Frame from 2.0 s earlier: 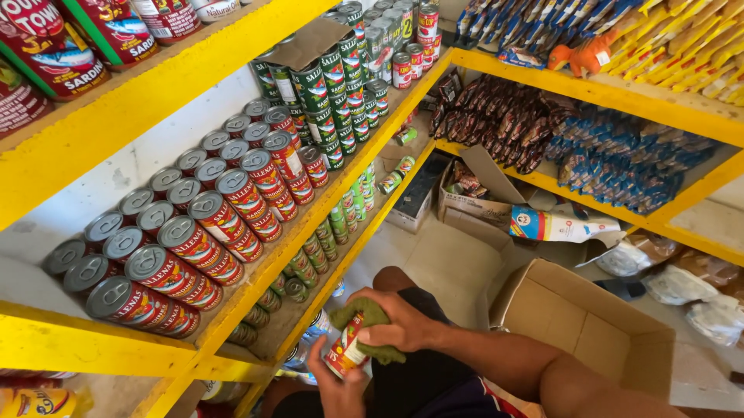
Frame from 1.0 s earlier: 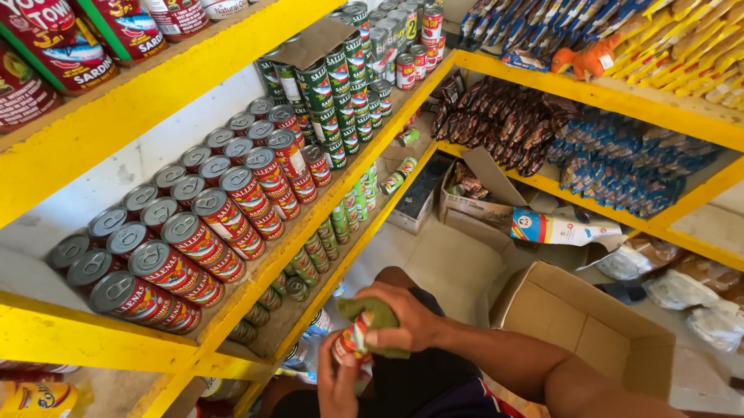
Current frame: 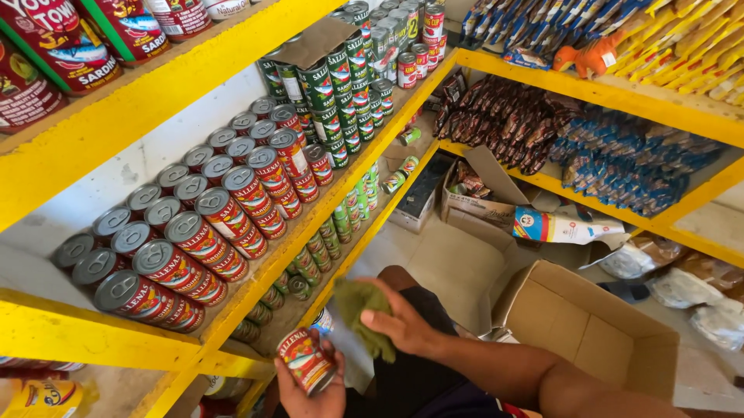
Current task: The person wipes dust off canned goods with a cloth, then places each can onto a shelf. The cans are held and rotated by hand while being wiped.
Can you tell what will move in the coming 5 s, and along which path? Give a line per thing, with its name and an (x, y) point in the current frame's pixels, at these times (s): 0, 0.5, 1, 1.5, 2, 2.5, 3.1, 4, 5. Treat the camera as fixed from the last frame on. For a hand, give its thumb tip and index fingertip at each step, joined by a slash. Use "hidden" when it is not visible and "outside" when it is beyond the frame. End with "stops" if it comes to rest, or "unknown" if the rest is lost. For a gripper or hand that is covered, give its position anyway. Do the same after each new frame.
red sardine can: (307, 361) (352, 365) (358, 372) (359, 360) (356, 352) (367, 364) (339, 347) (313, 357) (313, 352)
olive green cloth: (363, 316) (355, 337) (363, 345) (372, 344) (371, 333) (370, 334) (349, 329) (332, 367) (326, 350)
left hand: (277, 359)/(300, 332) (328, 352)/(349, 335) (337, 350)/(357, 342) (340, 348)/(357, 339) (327, 353)/(361, 339) (338, 356)/(372, 346) (339, 353)/(341, 329) (308, 359)/(329, 332) (308, 355)/(320, 334)
right hand: (364, 320)/(351, 290) (346, 358)/(334, 321) (365, 377)/(339, 336) (365, 371)/(349, 330) (365, 348)/(350, 314) (368, 348)/(347, 321) (346, 338)/(344, 290) (336, 398)/(333, 332) (334, 376)/(334, 312)

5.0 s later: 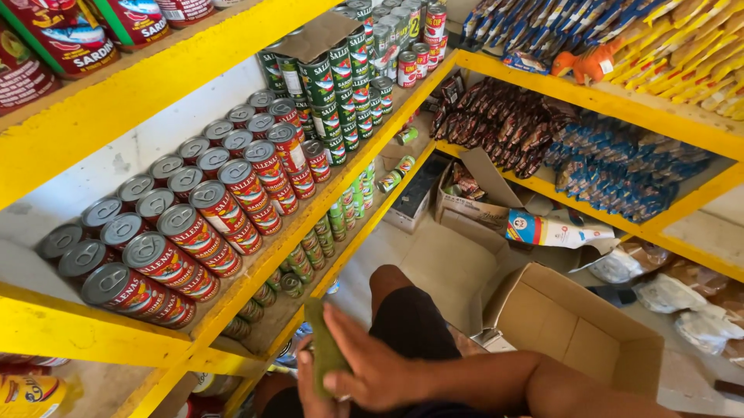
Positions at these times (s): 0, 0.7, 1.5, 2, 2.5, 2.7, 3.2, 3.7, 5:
red sardine can: (309, 349) (303, 350) hidden hidden (304, 352) hidden hidden hidden (335, 346)
olive green cloth: (324, 348) (330, 368) (329, 357) (323, 355) (318, 349) (320, 354) (326, 351) (320, 347) (334, 320)
left hand: (304, 353)/(317, 332) (288, 356)/(311, 329) (307, 358)/(314, 334) (297, 362)/(295, 339) (299, 350)/(308, 327) (314, 342)/(317, 322) (307, 347)/(320, 324) (305, 350)/(323, 326) (327, 345)/(312, 319)
right hand: (333, 375)/(333, 311) (348, 401)/(335, 341) (337, 370)/(324, 321) (330, 363)/(314, 317) (322, 353)/(311, 303) (326, 358)/(318, 307) (338, 367)/(325, 318) (326, 356)/(315, 311) (340, 322)/(329, 288)

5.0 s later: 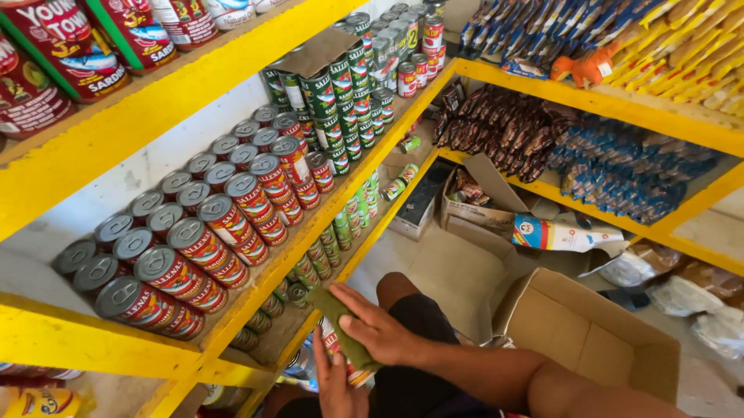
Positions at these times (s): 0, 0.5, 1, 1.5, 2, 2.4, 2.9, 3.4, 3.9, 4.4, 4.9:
red sardine can: (341, 353) (336, 364) (321, 376) (339, 384) (346, 386) (336, 377) (326, 367) (329, 383) hidden hidden hidden
olive green cloth: (338, 326) (326, 335) (324, 355) (314, 349) (312, 347) (303, 365) (325, 337) (314, 348) (310, 359) (316, 369) (321, 362)
left hand: (333, 352)/(318, 327) (315, 359)/(309, 332) (313, 356)/(298, 342) (324, 367)/(308, 350) (315, 369)/(317, 341) (326, 387)/(304, 355) (307, 357)/(311, 335) (310, 357)/(307, 339) (300, 373)/(290, 352) (326, 374)/(291, 363) (297, 359)/(310, 337)
right hand: (344, 328)/(334, 295) (331, 344)/(318, 307) (331, 360)/(311, 326) (325, 365)/(306, 328) (324, 365)/(305, 329) (330, 402)/(309, 362) (329, 342)/(325, 308) (321, 370)/(307, 326) (328, 392)/(312, 350) (334, 395)/(320, 355) (332, 367)/(324, 325)

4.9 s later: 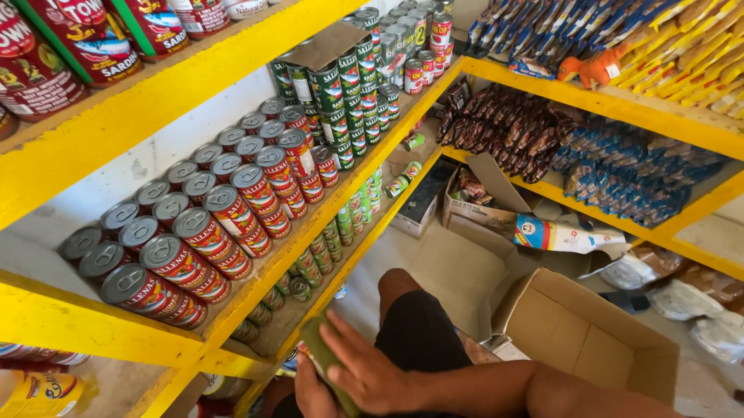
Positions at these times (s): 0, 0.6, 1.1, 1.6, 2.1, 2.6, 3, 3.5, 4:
olive green cloth: (324, 361) (320, 365) (312, 364) (314, 365) (327, 342) (311, 336) (310, 343) (309, 334) (301, 341)
left hand: (300, 357)/(313, 336) (295, 365)/(293, 342) (294, 361)/(302, 337) (297, 356)/(303, 334) (303, 364)/(322, 336) (308, 356)/(308, 331) (310, 364)/(294, 343) (304, 359)/(304, 333) (301, 361)/(308, 333)
right hand: (336, 367)/(328, 324) (335, 385)/(319, 344) (332, 394)/(315, 353) (333, 393)/(317, 356) (338, 355)/(327, 314) (325, 357)/(311, 318) (325, 366)/(309, 324) (325, 355)/(311, 313) (319, 369)/(302, 331)

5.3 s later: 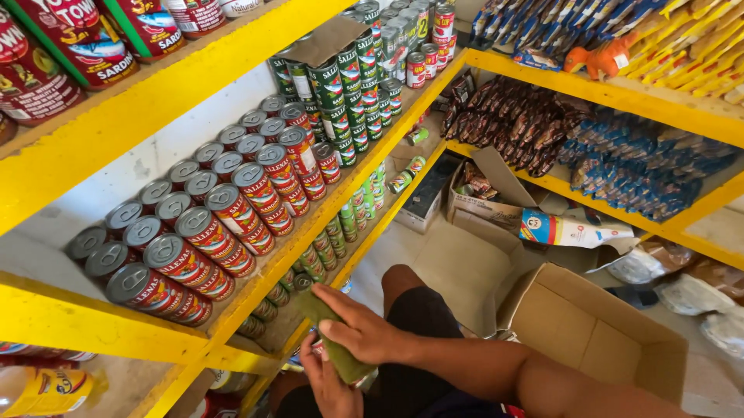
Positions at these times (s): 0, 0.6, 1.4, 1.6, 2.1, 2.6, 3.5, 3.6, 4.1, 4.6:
red sardine can: (329, 354) (340, 338) (347, 341) (355, 337) (335, 342) (304, 331) (348, 347) (320, 339) (329, 341) (355, 342)
olive green cloth: (335, 337) (353, 305) (368, 319) (365, 313) (358, 336) (336, 338) (342, 315) (335, 340) (345, 339) (366, 323)
left hand: (322, 350)/(314, 330) (334, 334)/(318, 317) (352, 355)/(329, 338) (352, 350)/(349, 331) (316, 340)/(330, 319) (328, 353)/(325, 341) (322, 336)/(337, 316) (309, 339)/(332, 316) (312, 334)/(333, 314) (337, 333)/(348, 314)
right hand: (328, 333)/(321, 291) (351, 294)/(332, 284) (358, 319)/(341, 301) (359, 318)/(344, 295) (361, 346)/(352, 302) (342, 371)/(334, 311) (332, 323)/(325, 284) (338, 350)/(336, 297) (347, 344)/(339, 297) (346, 304)/(332, 288)

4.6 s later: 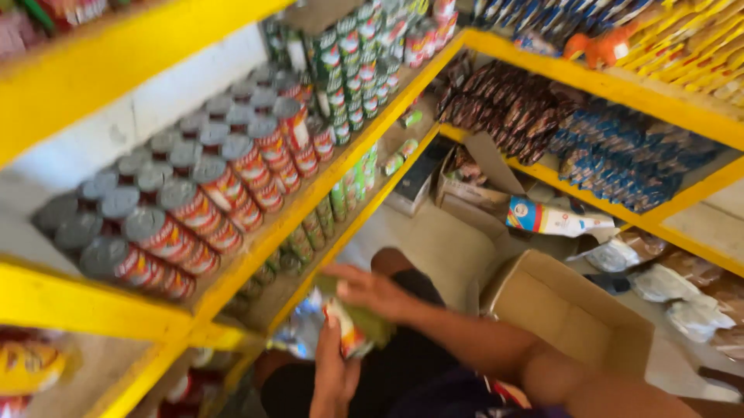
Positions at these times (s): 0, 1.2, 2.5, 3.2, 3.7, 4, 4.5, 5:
red sardine can: (346, 330) (335, 314) (320, 289) (351, 248) (337, 160) (323, 112) (307, 106) (305, 108)
olive green cloth: (360, 311) (366, 301) (377, 328) (394, 284) (380, 252) (385, 265) stops
left hand: (329, 320)/(341, 301) (338, 317)/(311, 303) (308, 295)/(301, 276) (341, 273)/(326, 223) (327, 178)/(333, 139) (314, 125)/(313, 87) (299, 116)/(296, 89) (291, 114)/(290, 95)
right hand: (342, 291)/(326, 274) (356, 271)/(338, 257) (369, 297)/(358, 283) (379, 248)/(360, 236) (375, 215)/(358, 219) (380, 231)/(366, 235) (382, 234)/(370, 237) (385, 235)/(373, 238)

